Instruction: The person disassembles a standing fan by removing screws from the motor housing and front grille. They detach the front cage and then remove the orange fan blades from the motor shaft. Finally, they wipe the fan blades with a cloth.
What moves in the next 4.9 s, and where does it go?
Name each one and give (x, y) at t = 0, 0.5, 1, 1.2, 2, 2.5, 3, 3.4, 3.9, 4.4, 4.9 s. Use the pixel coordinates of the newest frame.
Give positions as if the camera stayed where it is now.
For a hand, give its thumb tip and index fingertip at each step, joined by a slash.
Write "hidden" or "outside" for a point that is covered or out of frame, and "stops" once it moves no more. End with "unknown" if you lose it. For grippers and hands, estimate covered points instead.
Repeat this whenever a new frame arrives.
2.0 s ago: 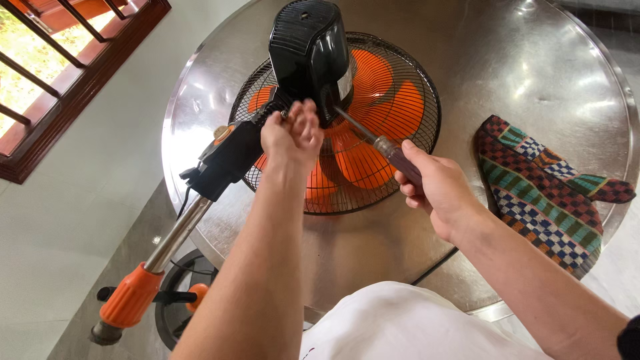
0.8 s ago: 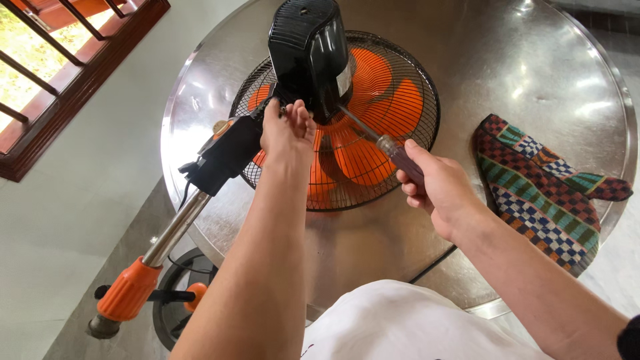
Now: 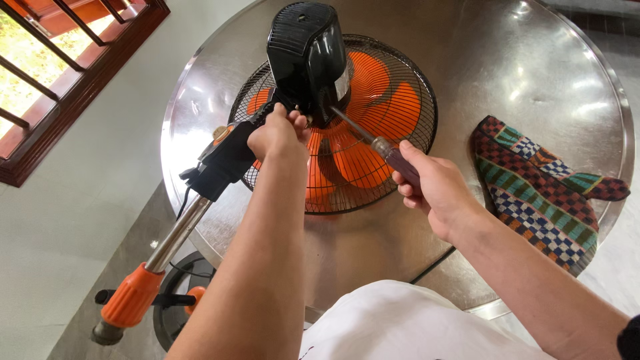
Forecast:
black and orange fan: (323, 100) (326, 100) (327, 99) (325, 95) (325, 95) (332, 95) (335, 104) (335, 106) (331, 105) (328, 105) (333, 102)
screwdriver with translucent handle: (383, 148) (385, 148) (384, 146) (391, 145) (408, 152) (401, 131) (369, 61) (372, 55) (367, 56) (363, 61) (373, 70)
silver bolt: (284, 114) (284, 113) (284, 113) (294, 126) (339, 182) (368, 219) stops
left hand: (277, 109)/(291, 116) (273, 105)/(294, 120) (278, 114)/(287, 108) (310, 132)/(326, 142) (384, 209)/(368, 200) (278, 153)/(242, 133) (303, 180)/(284, 156) (298, 171)/(284, 152) (293, 184)/(273, 162) (280, 176)/(271, 158) (274, 161)/(274, 158)
right hand: (406, 145)/(399, 167) (408, 144)/(400, 166) (409, 144)/(400, 167) (414, 142)/(405, 163) (429, 154)/(417, 171) (370, 145)/(383, 146) (322, 85)/(356, 65) (328, 75)/(359, 62) (323, 72)/(356, 63) (324, 72)/(353, 66) (341, 73)/(364, 78)

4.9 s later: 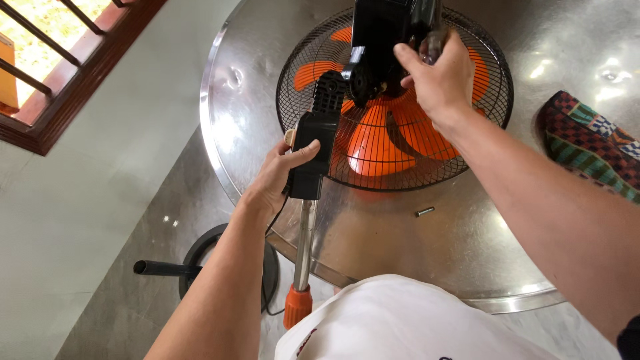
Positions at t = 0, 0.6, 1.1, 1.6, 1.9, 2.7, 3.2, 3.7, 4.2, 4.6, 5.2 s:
screwdriver with translucent handle: (434, 40) (446, 143) (438, 148) (396, 135) (397, 133) (407, 123) (399, 114) (406, 127) (407, 116) (410, 109) (397, 126)
left hand: (318, 144)/(312, 140) (324, 142)/(309, 134) (336, 123)/(283, 80) (333, 98)/(308, 74) (326, 99)/(315, 94) (324, 104)/(313, 88) (325, 102)/(314, 84) (327, 102)/(317, 91) (335, 116)/(307, 88) (378, 110)/(384, 127) (368, 103)/(382, 106)
right hand: (397, 44)/(420, 51) (424, 149)/(433, 167) (432, 162)/(431, 162) (403, 142)/(403, 141) (403, 139)/(400, 140) (417, 116)/(413, 125) (411, 118)/(411, 123) (409, 116)/(412, 128) (415, 123)/(415, 105) (431, 102)/(417, 98) (433, 123)/(419, 162)

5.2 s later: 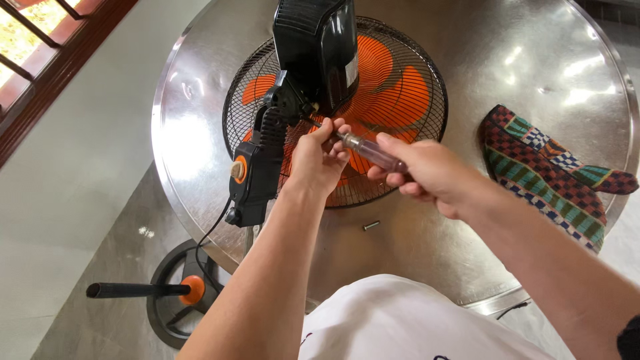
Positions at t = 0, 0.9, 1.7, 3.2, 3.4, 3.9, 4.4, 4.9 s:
left hand: (326, 121)/(339, 122) (328, 117)/(329, 127) (321, 124)/(324, 126) (317, 117)/(321, 119) (315, 119)/(319, 121) (311, 121)/(319, 123) (314, 123)/(323, 125) (313, 126)/(321, 125)
right hand: (381, 138)/(373, 174) (372, 155)/(377, 123) (387, 145)/(383, 179) (380, 132)/(372, 172) (371, 159)/(381, 140) (374, 159)/(379, 154) (369, 156)/(366, 168) (372, 151)/(367, 173)

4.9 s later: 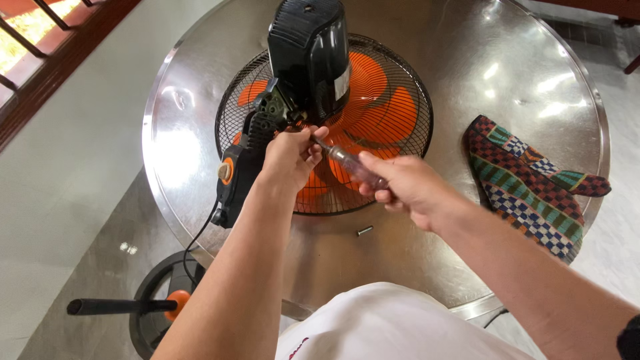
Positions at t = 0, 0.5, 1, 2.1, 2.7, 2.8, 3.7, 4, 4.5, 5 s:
black and orange fan: (319, 103) (319, 103) (319, 103) (319, 103) (319, 103) (319, 103) (275, 87) (274, 92) stops
screwdriver with translucent handle: (338, 155) (338, 157) (367, 148) (480, 166) (429, 200) (424, 202) (383, 204) stops
left hand: (305, 132)/(312, 132) (306, 132)/(310, 131) (307, 128)/(312, 132) (365, 210)/(365, 217) (354, 222)/(352, 229) (327, 191)/(324, 205) (273, 122)/(265, 116) (266, 119)/(256, 120) (262, 117)/(265, 117) (261, 114)/(252, 111)
right hand: (363, 156)/(359, 178) (361, 155)/(351, 179) (393, 139)/(391, 146) (498, 174)/(487, 179) (432, 211)/(441, 208) (430, 212)/(440, 205) (295, 117)/(338, 50) (301, 114)/(338, 55) (298, 116)/(333, 53) (298, 120)/(332, 56)

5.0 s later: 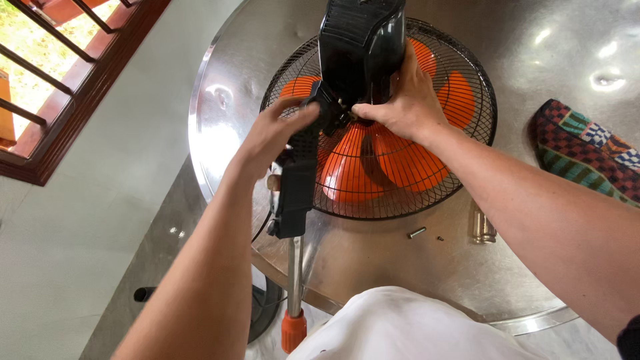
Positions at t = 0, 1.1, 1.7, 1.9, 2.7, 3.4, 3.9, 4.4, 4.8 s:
black and orange fan: (368, 99) (363, 150) (363, 195) (359, 185) (360, 195) (347, 191) (342, 190) (343, 191) (322, 202)
left hand: (318, 108)/(302, 102) (271, 248)/(255, 213) (290, 217)/(286, 223) (274, 214)/(278, 221) (305, 244)/(286, 230) (315, 244)/(291, 232) (325, 242)/(309, 237) (324, 228)/(309, 238) (340, 240)/(307, 216)
right hand: (356, 112)/(402, 32) (345, 165)/(343, 158) (322, 174)/(315, 171) (326, 185)/(321, 160) (370, 118)/(351, 150) (357, 103)/(360, 123) (356, 106)/(359, 133) (362, 101)/(367, 98) (366, 133)/(388, 110)

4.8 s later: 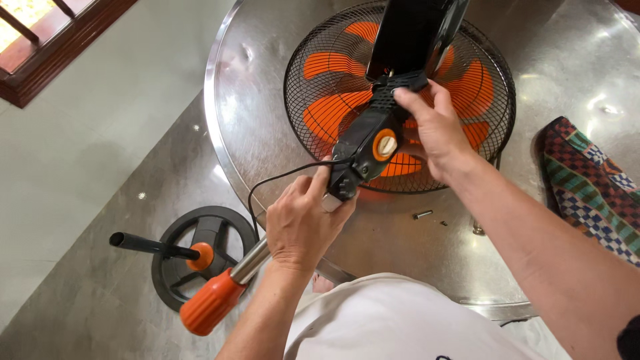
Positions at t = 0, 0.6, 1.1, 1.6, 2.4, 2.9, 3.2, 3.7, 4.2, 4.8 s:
black and orange fan: (400, 82) (390, 82) (398, 78) (393, 84) (396, 89) (409, 93) (412, 92) (406, 98) (417, 102) (397, 109)
screwdriver with translucent handle: (478, 226) (478, 226) (478, 226) (478, 226) (559, 151) (548, 178) (550, 164) (601, 154) stops
left hand: (354, 194)/(326, 165) (347, 206)/(330, 166) (312, 179)/(308, 189) (296, 174)/(274, 185) (399, 55)/outside (376, 62)/outside (390, 58)/outside (426, 80)/(357, 36) (425, 97)/(375, 43) (407, 72)/(348, 25)
right hand: (398, 95)/(418, 83) (408, 72)/(393, 91) (410, 89)/(404, 84) (479, 115)/(494, 99) (455, 201)/(490, 166) (500, 198)/(502, 198) (502, 188)/(511, 181) (493, 151)/(508, 148) (466, 188)/(447, 189) (406, 217)/(394, 219)

